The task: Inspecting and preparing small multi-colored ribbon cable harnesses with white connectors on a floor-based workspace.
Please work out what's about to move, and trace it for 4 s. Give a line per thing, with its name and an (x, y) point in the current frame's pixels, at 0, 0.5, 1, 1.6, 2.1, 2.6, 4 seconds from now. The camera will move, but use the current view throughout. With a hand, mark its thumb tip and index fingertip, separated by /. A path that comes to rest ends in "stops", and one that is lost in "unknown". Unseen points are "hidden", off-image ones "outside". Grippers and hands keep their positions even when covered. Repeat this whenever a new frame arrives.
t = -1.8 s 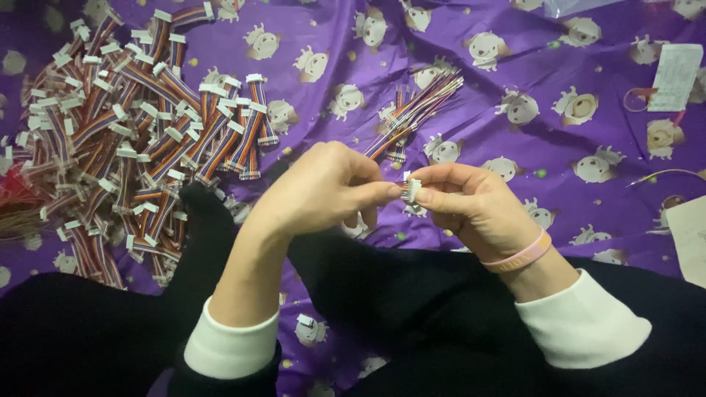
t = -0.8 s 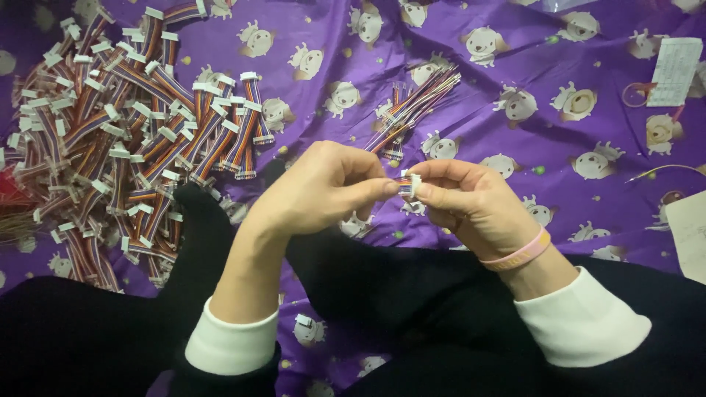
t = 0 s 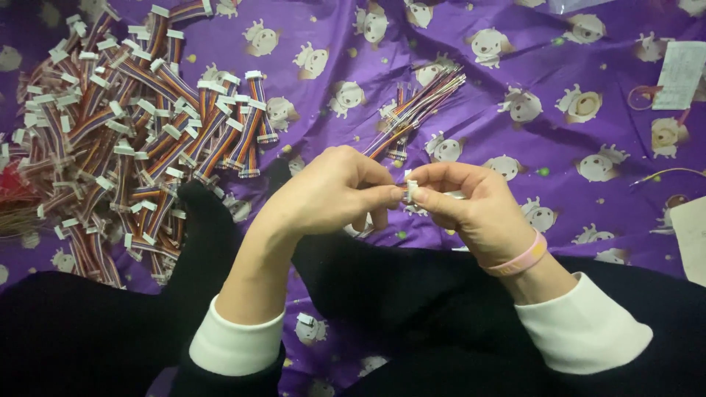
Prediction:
multicolored ribbon cable harness: (404, 195) (402, 200) (401, 189) (410, 179) (281, 137) (274, 142) (274, 142)
multicolored ribbon cable harness: (408, 120) (408, 120) (408, 120) (408, 120) (408, 120) (406, 128) (419, 153)
left hand: (395, 200)/(396, 211) (397, 205)/(396, 216) (389, 195)/(396, 194) (401, 182)/(406, 188) (291, 148)/(293, 129) (374, 171)/(354, 178) (422, 161)/(429, 164)
right hand: (409, 194)/(407, 179) (405, 204)/(405, 188) (411, 195)/(411, 178) (415, 185)/(415, 169) (425, 166)/(413, 156) (417, 176)/(406, 167) (418, 194)/(411, 193)

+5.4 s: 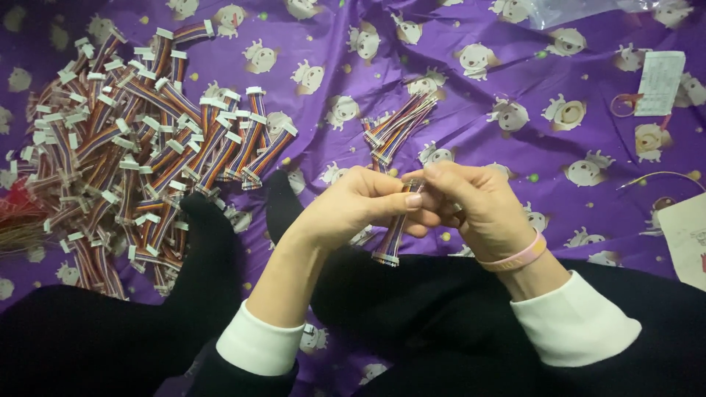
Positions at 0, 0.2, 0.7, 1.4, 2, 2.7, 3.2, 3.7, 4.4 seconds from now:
multicolored ribbon cable harness: (396, 226) (395, 226) (390, 228) (416, 182) (396, 188) (401, 212) (392, 209) stops
left hand: (420, 202)/(425, 210) (420, 205)/(423, 213) (420, 202)/(416, 209) (424, 190)/(424, 197) (394, 191)/(402, 190) (396, 220)/(404, 218) (383, 216)/(385, 221) stops
right hand: (431, 164)/(413, 175) (421, 175)/(413, 177) (425, 169)/(410, 181) (425, 163)/(422, 173) (423, 195)/(407, 169) (403, 210)/(391, 192) (414, 205)/(403, 189) stops

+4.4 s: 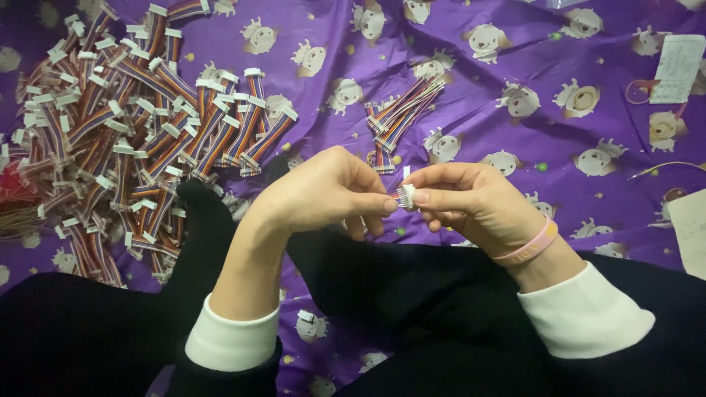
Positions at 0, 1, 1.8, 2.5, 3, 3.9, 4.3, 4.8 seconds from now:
left hand: (390, 209)/(390, 217) (390, 179)/(389, 193) (392, 200)/(396, 209) (397, 197)/(396, 211) (391, 204)/(397, 213) (392, 196)/(396, 208) (394, 198)/(398, 215) (394, 203)/(400, 218)

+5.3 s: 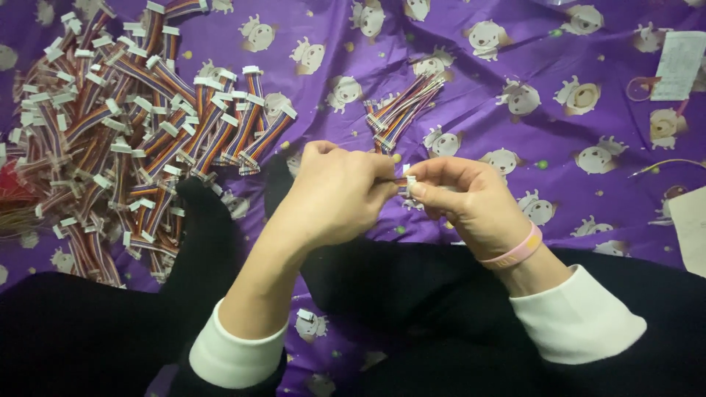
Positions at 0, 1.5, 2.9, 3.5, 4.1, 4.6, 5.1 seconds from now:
multicolored ribbon cable harness: (402, 185) (240, 139) stops
multicolored ribbon cable harness: (408, 110) (408, 110) (435, 122) (401, 126) (390, 142) (382, 159) (397, 215)
left hand: (388, 190)/(388, 200) (330, 137)/(328, 123) (428, 168)/(427, 141) (424, 149)/(431, 156) (366, 93)/(393, 103) (363, 109)/(383, 106) (430, 180)/(428, 194)
right hand: (409, 194)/(407, 176) (409, 192)/(413, 162) (435, 137)/(422, 144) (412, 177)/(408, 174) (407, 177)/(402, 178) (394, 194)/(386, 197) (421, 153)/(413, 157)

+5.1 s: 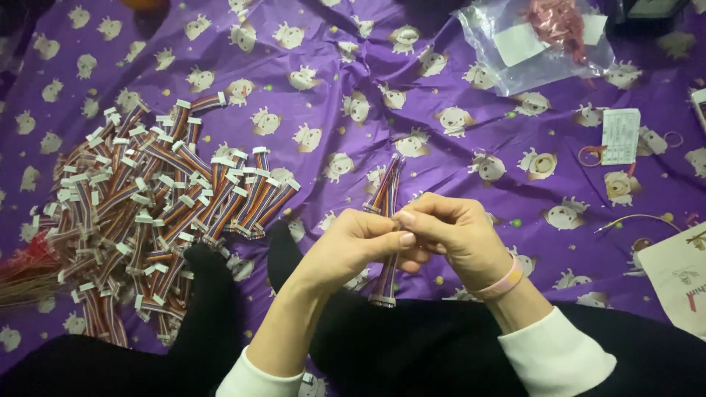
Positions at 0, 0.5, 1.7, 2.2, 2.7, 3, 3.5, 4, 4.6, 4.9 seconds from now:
multicolored ribbon cable harness: (388, 268) (382, 264) (408, 211) (397, 228) (396, 231) (396, 234) (393, 239) (391, 244) stops
small white plastic connector: hidden hidden hidden (402, 224) (401, 226) (399, 230) (401, 232) (400, 236) (396, 238) (394, 237)
left hand: (414, 238)/(413, 250) (409, 237)/(410, 246) (405, 218)/(414, 218) (392, 235)/(403, 234) (391, 238)/(403, 236) (391, 242)/(403, 240) (386, 246)/(398, 244) (385, 250)/(389, 255) (384, 254)/(382, 259) (380, 251)/(378, 261)
right hand: (407, 215)/(400, 219) (403, 214)/(397, 216) (428, 190)/(414, 191) (408, 216)/(400, 210) (402, 220)/(389, 212) (401, 221)/(390, 217) (410, 237)/(399, 219) (408, 243)/(397, 226) (406, 242)/(395, 224) (400, 241)/(392, 223)

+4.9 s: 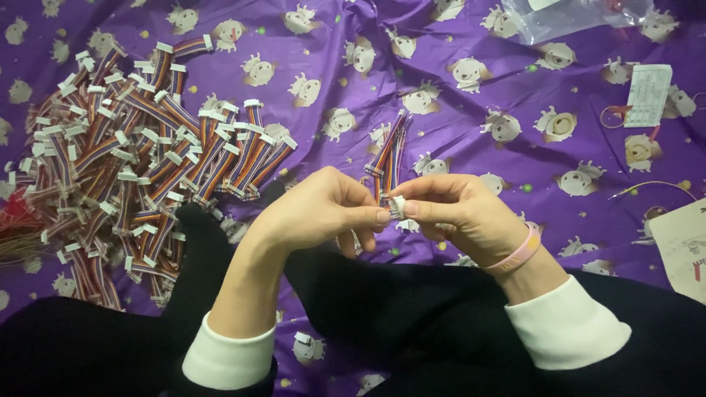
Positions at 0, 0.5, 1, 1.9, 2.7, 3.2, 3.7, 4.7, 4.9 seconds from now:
multicolored ribbon cable harness: (390, 211) (390, 213) (390, 213) (390, 212) (394, 204) (392, 207) (392, 213) (397, 199) (398, 199)
left hand: (384, 222)/(382, 232) (382, 221)/(382, 234) (383, 221)/(383, 234) (385, 221)/(387, 230) (384, 208)/(390, 220) (384, 210)/(390, 222) (384, 216)/(387, 226) (386, 203)/(392, 204) (390, 203)/(391, 208)

